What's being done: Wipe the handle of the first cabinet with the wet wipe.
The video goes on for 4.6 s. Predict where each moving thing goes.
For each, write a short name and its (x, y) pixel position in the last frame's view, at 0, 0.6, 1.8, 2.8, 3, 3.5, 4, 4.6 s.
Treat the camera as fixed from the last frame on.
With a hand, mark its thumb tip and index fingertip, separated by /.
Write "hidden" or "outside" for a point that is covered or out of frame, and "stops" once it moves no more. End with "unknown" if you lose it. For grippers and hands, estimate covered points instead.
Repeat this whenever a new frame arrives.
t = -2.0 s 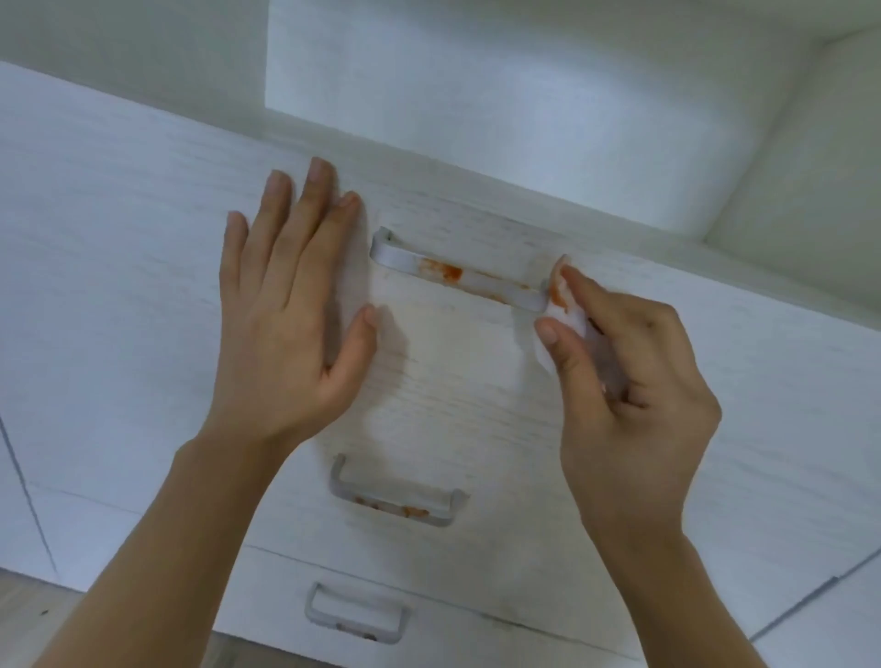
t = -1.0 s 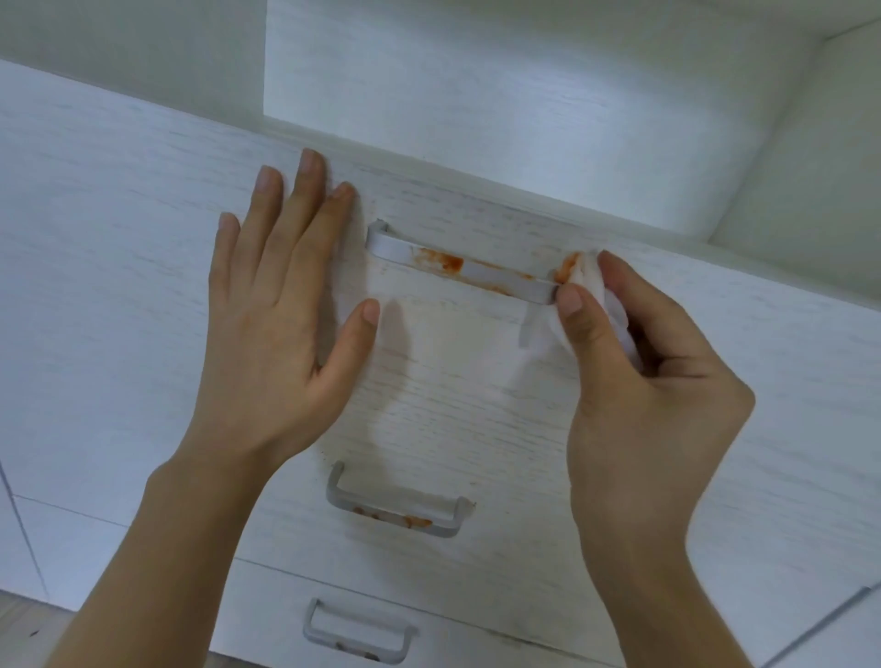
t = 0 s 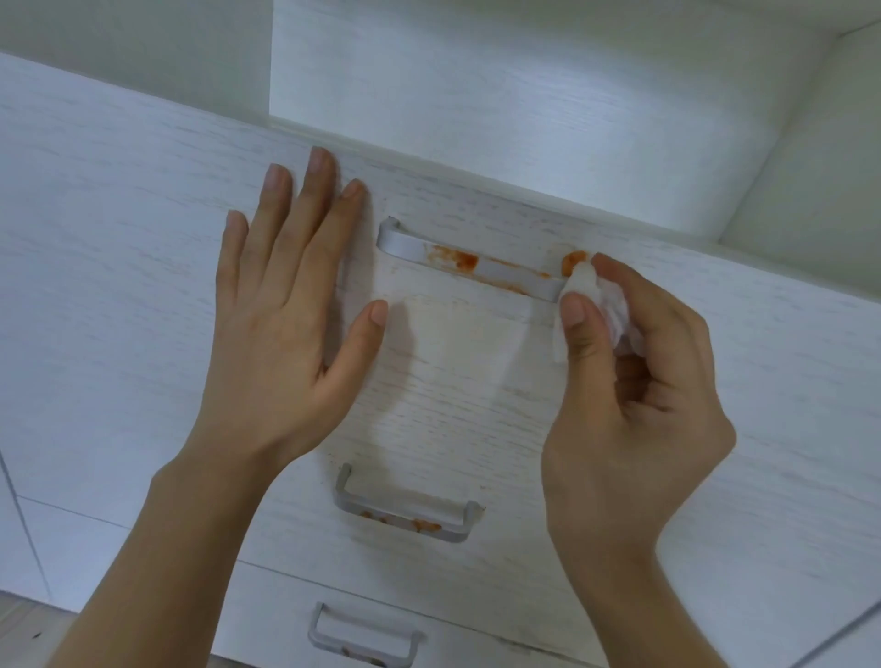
crumpled white wet wipe: (592, 293) (642, 292) (555, 276) (558, 301) (549, 295) (535, 273) (517, 265) (513, 275)
left hand: (374, 288)/(340, 173) (373, 289)/(341, 172) (390, 292)/(342, 172) (394, 291)/(340, 171) (392, 293)/(340, 171) stops
right hand: (583, 294)/(617, 253) (656, 276)/(642, 248) (569, 294)/(580, 250) (547, 322)/(573, 277) (542, 315)/(564, 278) (520, 292)/(579, 241) (510, 293)/(555, 241) (519, 309)/(526, 275)

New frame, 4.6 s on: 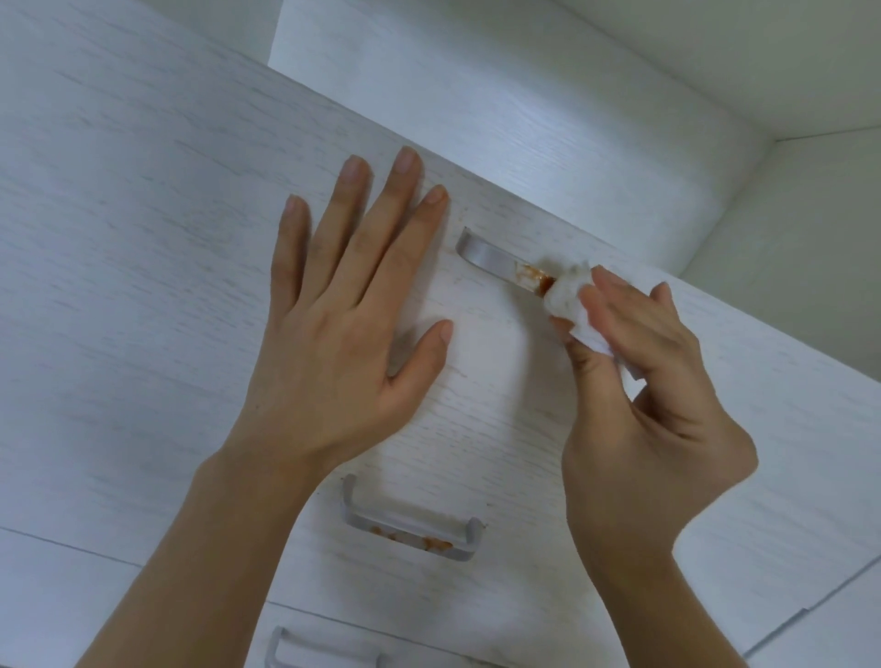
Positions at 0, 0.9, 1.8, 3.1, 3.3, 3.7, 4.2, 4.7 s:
crumpled white wet wipe: (575, 303) (557, 269) (559, 279) (515, 246) (509, 248) (591, 240) (536, 240) (469, 246)
left hand: (443, 304)/(420, 177) (442, 309)/(422, 178) (433, 307)/(421, 177) (430, 302)/(417, 182) (429, 303)/(417, 180) (422, 304)/(415, 181) (424, 300)/(416, 182) (415, 299)/(399, 180)
right hand: (571, 336)/(595, 305) (557, 277)/(569, 252) (546, 290)/(574, 270) (485, 232)/(511, 240) (484, 237)/(512, 247) (582, 211)/(592, 240) (515, 233)/(537, 193) (460, 245)/(477, 216)

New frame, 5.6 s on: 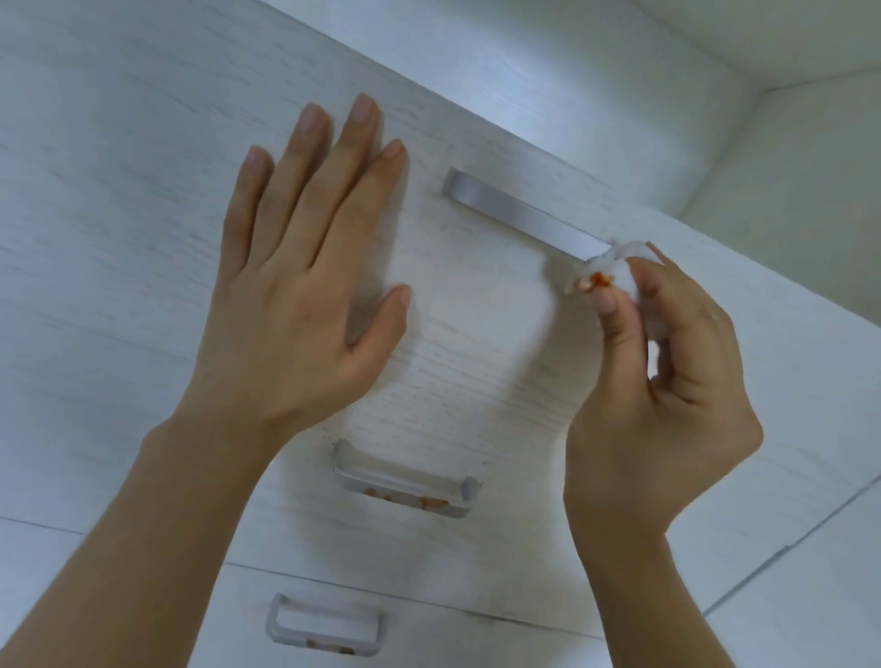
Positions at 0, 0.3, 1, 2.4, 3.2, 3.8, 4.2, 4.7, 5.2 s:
crumpled white wet wipe: (615, 275) (638, 288) (572, 419) (481, 507) (481, 515) (479, 519) (470, 513) (444, 502) (435, 500)
left hand: (398, 267)/(373, 132) (406, 269)/(373, 126) (317, 358)/(300, 255) (341, 494)/(324, 428) stops
right hand: (616, 288)/(630, 266) (670, 273)/(656, 258) (557, 412)/(583, 383) (467, 513)/(486, 495) (469, 514)/(486, 491) (461, 511)/(490, 487) (453, 498)/(470, 479) (435, 500)/(448, 472) unknown

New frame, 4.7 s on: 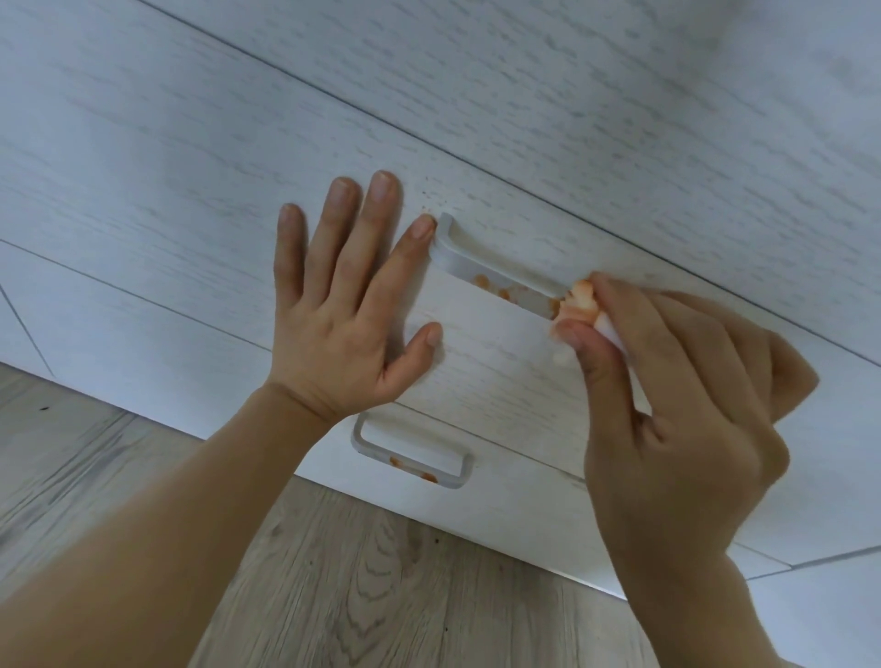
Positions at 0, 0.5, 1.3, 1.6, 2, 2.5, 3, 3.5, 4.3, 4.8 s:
crumpled white wet wipe: (584, 317) (571, 311) (551, 301) (528, 287) (534, 279) (509, 276) (518, 285) (475, 238) stops

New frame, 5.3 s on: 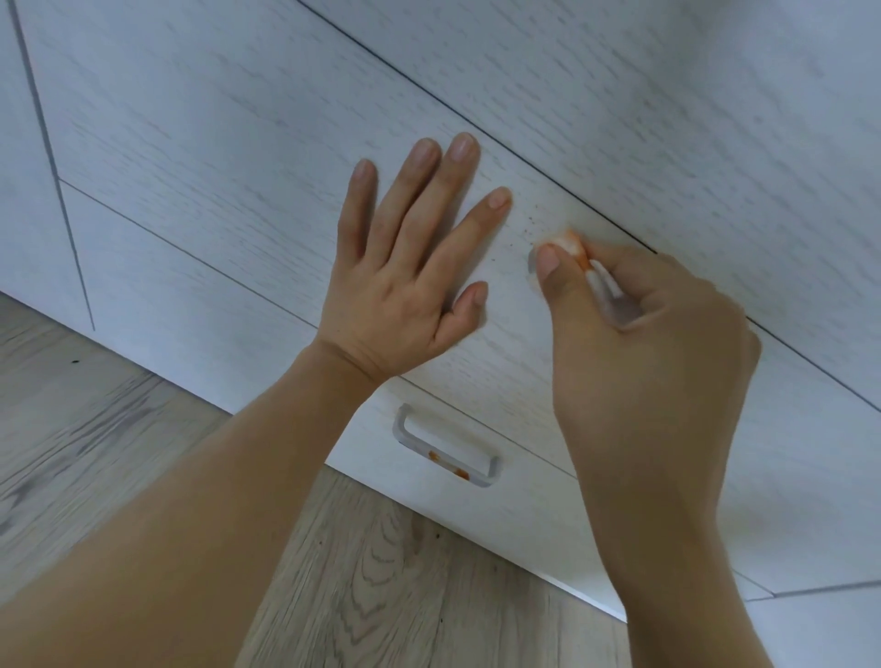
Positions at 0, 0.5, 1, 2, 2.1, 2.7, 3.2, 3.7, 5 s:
crumpled white wet wipe: (575, 262) (678, 345) (692, 361) (505, 472) (502, 480) (493, 482) (493, 488) (488, 489) (472, 474)
left hand: (483, 263)/(490, 165) (475, 260)/(483, 162) (467, 267)/(479, 173) (403, 455)/(386, 376) (406, 454)/(388, 375) (402, 450)/(383, 379) (400, 446)/(383, 377) stops
right hand: (536, 231)/(541, 224) (653, 332)/(690, 307) (688, 355)/(696, 332) (500, 471)/(508, 458) (498, 478)/(503, 461) (478, 482)/(502, 460) (480, 485)/(506, 467) (478, 489)/(507, 469) (470, 474)/(478, 445)

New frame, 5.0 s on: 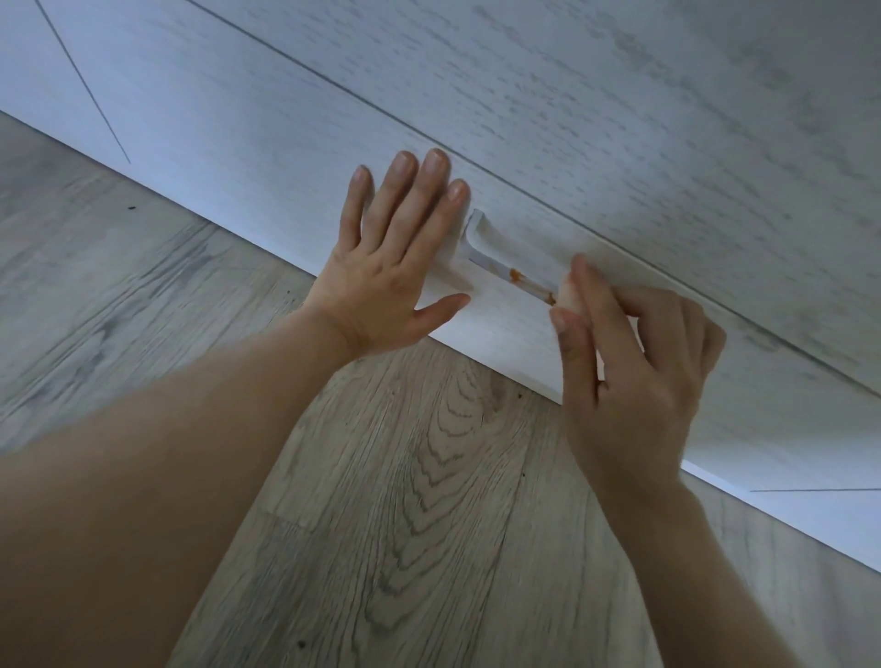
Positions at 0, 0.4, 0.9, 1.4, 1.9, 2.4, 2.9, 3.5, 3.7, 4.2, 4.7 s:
crumpled white wet wipe: (571, 299) (561, 294) (549, 283) (530, 273) (542, 268) (504, 251) (501, 242) (496, 223) (527, 234) (495, 245) (483, 209)
left hand: (470, 281)/(448, 173) (468, 282)/(449, 173) (462, 283)/(451, 171) (463, 285)/(454, 174) (436, 278)/(438, 170) (422, 271)/(416, 164) stops
right hand: (568, 297)/(582, 261) (555, 288)/(576, 263) (544, 275)/(554, 258) (523, 265)/(538, 251) (530, 263)/(549, 248) (490, 239)/(514, 232) (490, 239)/(511, 213) (484, 209)/(475, 239) (503, 212)/(508, 226) (476, 235)/(496, 228) (465, 202)/(475, 255)

